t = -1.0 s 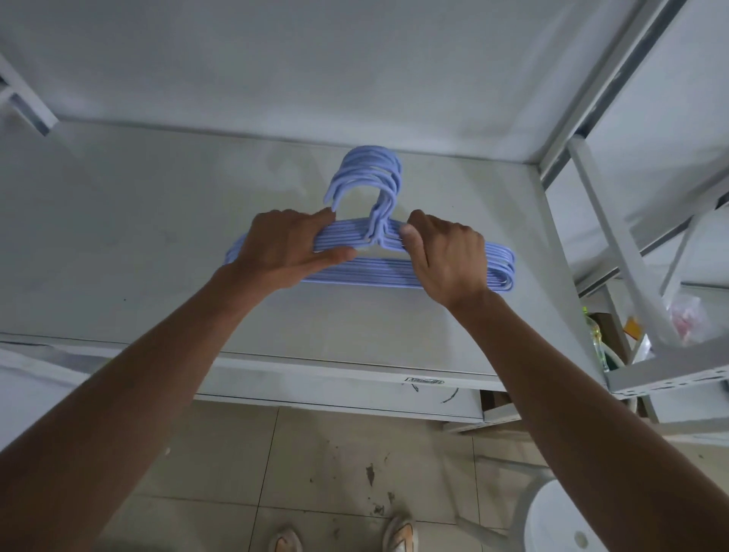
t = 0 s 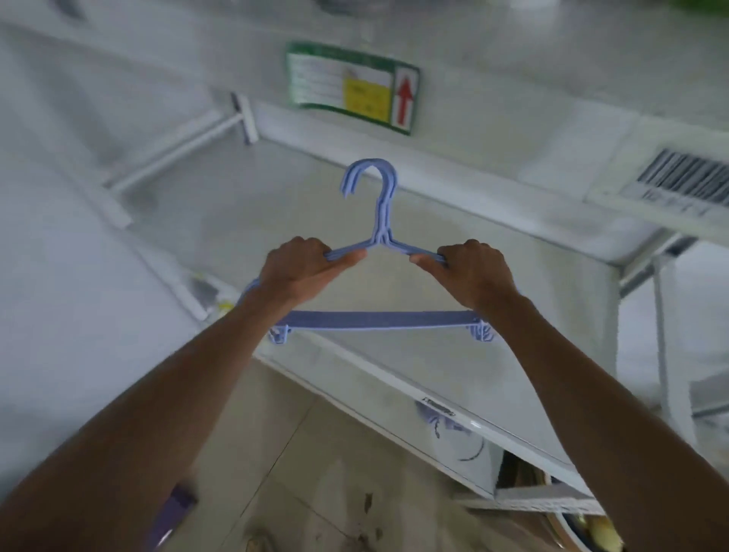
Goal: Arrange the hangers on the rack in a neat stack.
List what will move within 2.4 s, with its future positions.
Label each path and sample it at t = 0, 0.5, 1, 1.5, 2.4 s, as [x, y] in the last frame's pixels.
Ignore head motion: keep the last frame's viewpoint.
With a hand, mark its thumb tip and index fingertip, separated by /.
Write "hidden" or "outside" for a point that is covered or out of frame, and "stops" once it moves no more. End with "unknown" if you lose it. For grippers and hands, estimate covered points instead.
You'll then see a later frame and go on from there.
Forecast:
bunch of blue plastic hangers: [379, 262] [117, 382] [126, 419] [134, 317] [199, 237]
left hand: [364, 254]/[315, 278] [52, 384]/outside [71, 423]/[23, 471] [101, 306]/[61, 349] [175, 215]/[156, 241]
right hand: [416, 258]/[458, 277] [178, 337]/[278, 331] [157, 384]/[253, 370] [161, 288]/[230, 306] [221, 222]/[260, 247]

